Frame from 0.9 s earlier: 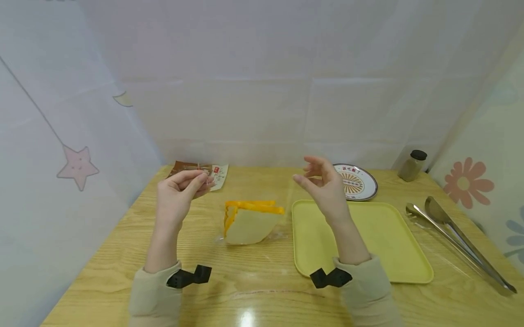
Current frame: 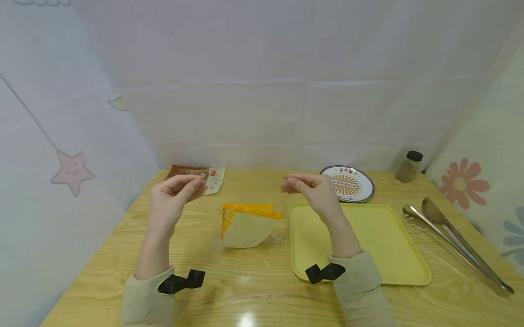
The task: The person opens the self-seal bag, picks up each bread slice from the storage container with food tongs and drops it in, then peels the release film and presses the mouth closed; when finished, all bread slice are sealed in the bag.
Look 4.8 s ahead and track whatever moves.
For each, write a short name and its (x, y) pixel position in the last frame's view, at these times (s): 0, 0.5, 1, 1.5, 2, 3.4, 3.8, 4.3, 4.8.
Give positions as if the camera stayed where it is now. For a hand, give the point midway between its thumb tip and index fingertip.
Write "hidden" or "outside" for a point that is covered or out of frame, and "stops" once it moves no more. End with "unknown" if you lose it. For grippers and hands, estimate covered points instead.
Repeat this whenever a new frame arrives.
left hand: (194, 180) (195, 184) (196, 188) (198, 195) (197, 195) (201, 186) stops
right hand: (279, 180) (282, 182) (287, 184) stops

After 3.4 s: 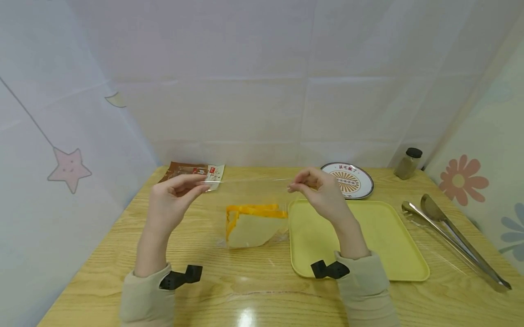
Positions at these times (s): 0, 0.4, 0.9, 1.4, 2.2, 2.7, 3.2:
right hand: (286, 186) (286, 185) (286, 186) (287, 184) (252, 185) (226, 187) unknown

